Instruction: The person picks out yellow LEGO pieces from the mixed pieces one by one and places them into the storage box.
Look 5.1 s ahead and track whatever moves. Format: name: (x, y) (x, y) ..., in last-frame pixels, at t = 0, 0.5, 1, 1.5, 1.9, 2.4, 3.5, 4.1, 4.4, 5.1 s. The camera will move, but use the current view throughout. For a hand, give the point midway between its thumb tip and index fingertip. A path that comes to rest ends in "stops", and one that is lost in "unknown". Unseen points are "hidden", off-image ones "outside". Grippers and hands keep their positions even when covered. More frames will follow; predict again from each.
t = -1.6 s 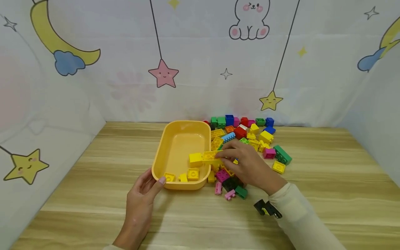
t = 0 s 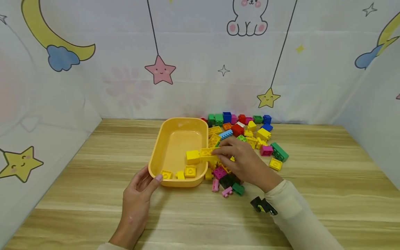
long yellow 2x4 brick: (209, 154) (208, 154) (208, 154) (206, 154) (206, 154) (205, 155) (204, 155) (202, 155) (202, 155) (197, 157)
right hand: (212, 156) (211, 157) (211, 157) (209, 158) (209, 158) (208, 159) (208, 157) (204, 159) (203, 157) (199, 160)

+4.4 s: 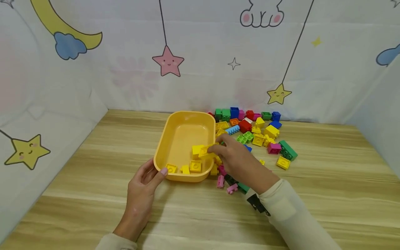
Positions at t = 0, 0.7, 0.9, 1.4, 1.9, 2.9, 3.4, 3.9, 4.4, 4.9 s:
long yellow 2x4 brick: (208, 151) (203, 153) (201, 158) (197, 161) stops
yellow square brick: (283, 162) (283, 162) (283, 162) (282, 162) (281, 162) (214, 153) stops
right hand: (210, 154) (206, 156) (203, 159) (245, 145) (274, 161) (208, 156) stops

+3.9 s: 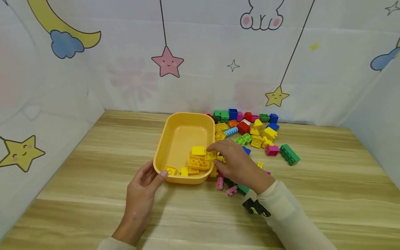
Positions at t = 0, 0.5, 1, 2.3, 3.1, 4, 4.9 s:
yellow square brick: (211, 155) (211, 155) (211, 156) (204, 159) (204, 159) hidden hidden
yellow square brick: (218, 157) (218, 157) (218, 157) (218, 157) (219, 157) (207, 151) (205, 154)
right hand: (207, 156) (207, 156) (206, 156) (216, 152) (213, 159) (206, 152) (204, 154)

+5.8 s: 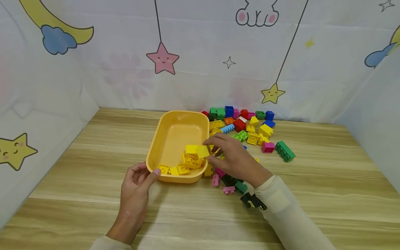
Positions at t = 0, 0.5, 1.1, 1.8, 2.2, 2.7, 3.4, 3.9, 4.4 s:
yellow square brick: (202, 151) (203, 151) (200, 152) (193, 155) stops
yellow square brick: hidden hidden hidden hidden (232, 157) (232, 155) (206, 151) stops
right hand: (201, 152) (202, 152) (200, 153) (208, 145) (229, 151) (223, 154) (201, 152) (199, 149) (198, 149)

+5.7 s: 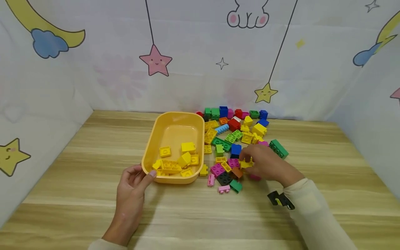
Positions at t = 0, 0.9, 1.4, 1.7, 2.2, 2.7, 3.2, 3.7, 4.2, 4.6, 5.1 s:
yellow square brick: (246, 164) (202, 146) (198, 148) (198, 148) (198, 148) (197, 149) (196, 149) (192, 155) stops
thin yellow brick: hidden hidden hidden hidden hidden hidden hidden (243, 161) (243, 158) (209, 147) (201, 149)
right hand: (238, 165) (199, 148) (197, 148) (196, 149) (196, 149) (195, 150) (194, 150) (229, 143) (238, 157) (205, 148) (198, 151)

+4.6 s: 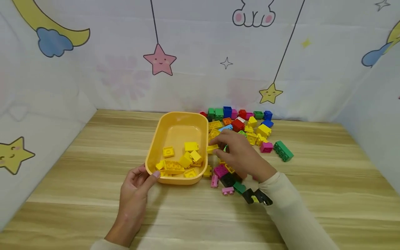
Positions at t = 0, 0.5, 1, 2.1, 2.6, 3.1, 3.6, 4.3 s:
thin yellow brick: (212, 148) (205, 150) (204, 151) (202, 152) stops
small yellow brick: (208, 172) (208, 172) (208, 172) (208, 172) (208, 172) (208, 169) (213, 144) (206, 146)
right hand: (209, 149) (201, 152) (199, 152) (197, 152) (201, 151) (201, 170) (204, 145) (202, 145)

